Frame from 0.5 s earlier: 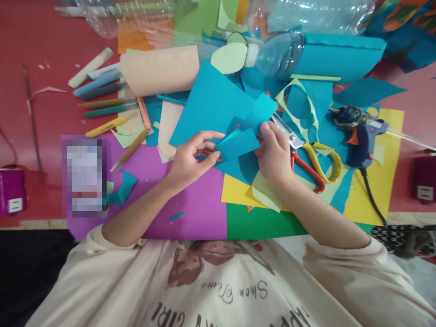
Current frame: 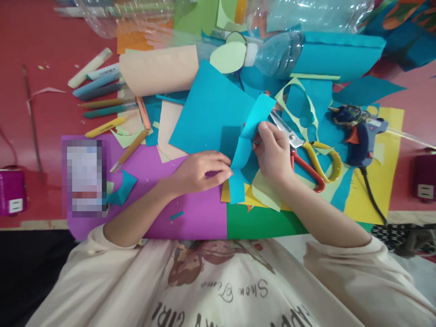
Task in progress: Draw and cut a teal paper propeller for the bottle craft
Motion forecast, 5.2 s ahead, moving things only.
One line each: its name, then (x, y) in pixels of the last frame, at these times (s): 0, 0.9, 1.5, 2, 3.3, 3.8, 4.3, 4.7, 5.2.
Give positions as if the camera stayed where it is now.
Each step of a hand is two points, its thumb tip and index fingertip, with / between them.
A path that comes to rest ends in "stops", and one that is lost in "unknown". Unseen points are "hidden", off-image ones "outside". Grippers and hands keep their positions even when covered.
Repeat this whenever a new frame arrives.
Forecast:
teal paper strip: (244, 148) (231, 162) (226, 165) (225, 165) (229, 176) stops
red and yellow scissors: (302, 148) (302, 148) (302, 148) (300, 147) (283, 175) stops
left hand: (230, 173)/(232, 180) (228, 161)/(225, 146) (225, 163)/(231, 155) (221, 164)/(228, 151) (222, 173)/(237, 158) stops
right hand: (261, 121)/(259, 142) (242, 136)/(244, 156) (275, 145)/(269, 135) (297, 166)/(299, 141) (274, 186)/(275, 170) stops

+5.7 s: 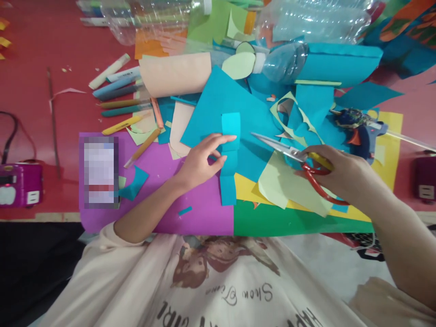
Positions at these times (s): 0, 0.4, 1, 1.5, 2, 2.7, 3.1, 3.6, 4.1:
teal paper strip: (230, 160) (229, 168) (233, 178) (244, 154) stops
small teal paper piece: hidden (228, 128) (226, 128) (228, 149) (227, 152) stops
red and yellow scissors: (304, 158) (314, 150) stops
left hand: (222, 157)/(235, 141) (224, 155)/(234, 139) (226, 153)/(230, 135) (225, 152)/(230, 148) (228, 163)/(231, 153) (224, 168)/(238, 155) (228, 171)/(239, 156) stops
right hand: (294, 166)/(299, 158) (313, 159)/(317, 144) (233, 178)/(232, 174) (247, 155)/(244, 142) (241, 160)/(238, 146) stops

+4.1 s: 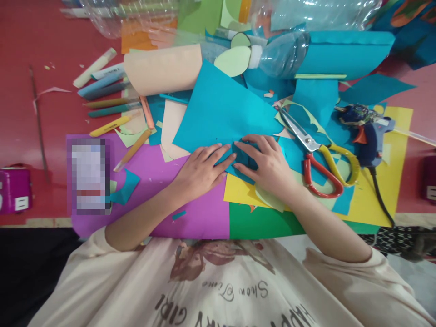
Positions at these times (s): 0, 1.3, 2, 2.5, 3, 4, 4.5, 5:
teal paper strip: (243, 155) (239, 168) stops
small teal paper piece: (223, 153) hidden hidden hidden hidden (224, 162) stops
large teal paper sheet: (224, 112) (214, 148) (222, 121) (222, 121) (222, 121) (224, 102) (224, 98) (226, 90)
white marker: hidden (203, 94) (180, 88) (264, 110) (273, 109) (256, 125) (253, 147) (265, 147)
black marker cap: hidden hidden (185, 88) (252, 88) (269, 89) (243, 115) (239, 143) (256, 141)
left hand: (223, 172)/(234, 156) (225, 172)/(230, 162) (224, 172)/(235, 156) (228, 179)/(237, 160) (228, 186)/(237, 164) (229, 192)/(240, 174) (233, 198)/(239, 180) (231, 197)/(238, 178)
right hand: (235, 163)/(231, 146) (238, 166)/(230, 165) (224, 77)/(217, 76) (260, 119)/(264, 137) (263, 120)/(256, 124) (252, 133)/(246, 116) (249, 149)/(244, 140) (253, 144)/(242, 140)

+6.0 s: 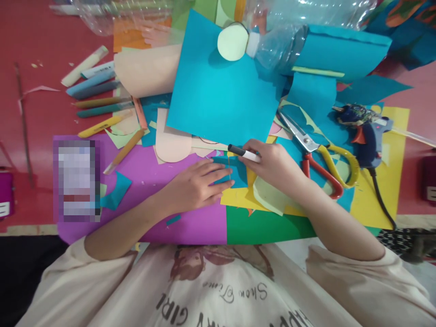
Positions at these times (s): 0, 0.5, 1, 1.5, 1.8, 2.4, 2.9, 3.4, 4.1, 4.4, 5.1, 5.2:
white marker: (249, 155) (246, 159) (245, 160) (243, 161) (244, 171) (243, 171) (243, 170) (242, 170) (255, 144) (276, 122) (270, 125) (279, 119)
black marker cap: (236, 150) (232, 156) (231, 157) (229, 158) (229, 171) (228, 171) (227, 171) (227, 170) (242, 138) (269, 114) (269, 135) (269, 135)
right hand: (242, 158)/(242, 157) (244, 161)/(233, 158) (238, 165)/(236, 156) (237, 165)/(236, 155) (238, 178)/(235, 173) (236, 181)/(229, 163) (236, 181)/(230, 163) (236, 181)/(229, 162) (243, 152)/(237, 151) (269, 120)/(258, 125) (264, 123)/(259, 124) (278, 118)/(270, 108)

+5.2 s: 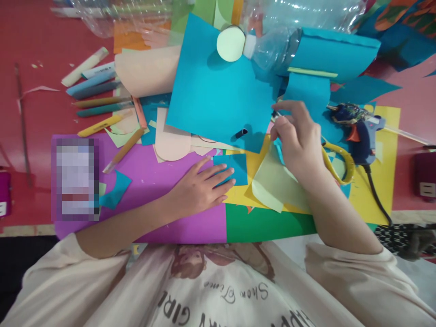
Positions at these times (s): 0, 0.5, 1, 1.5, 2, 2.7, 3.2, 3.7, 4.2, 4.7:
white marker: (277, 117) (334, 92) (297, 162) (256, 179) (256, 177) (297, 167) (277, 171) (290, 167) (268, 173) (265, 172)
right hand: (275, 116)/(268, 107) (284, 119)/(272, 114) (281, 151)/(254, 123) (236, 180)/(233, 173) (236, 182)/(233, 173) (268, 161)/(248, 156) (247, 166)/(236, 162) (270, 159)/(256, 152) (241, 170)/(243, 170) (239, 169)/(238, 168)

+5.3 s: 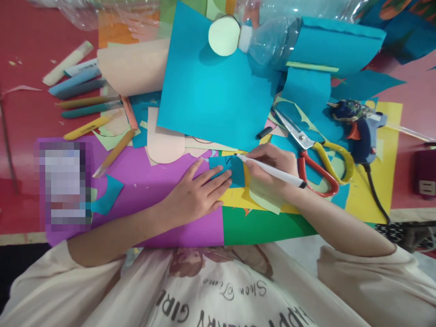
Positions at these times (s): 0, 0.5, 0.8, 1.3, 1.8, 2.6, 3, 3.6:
white marker: (271, 171) (265, 171) (272, 170) (279, 168) (282, 166) (283, 164) (278, 160) (246, 166)
right hand: (243, 163)/(244, 165) (240, 165)/(241, 167) (244, 163)/(246, 166) (251, 161)/(255, 165) (252, 160)/(258, 165) (256, 162)/(261, 167) (247, 158)/(248, 161) (230, 165)/(229, 168)

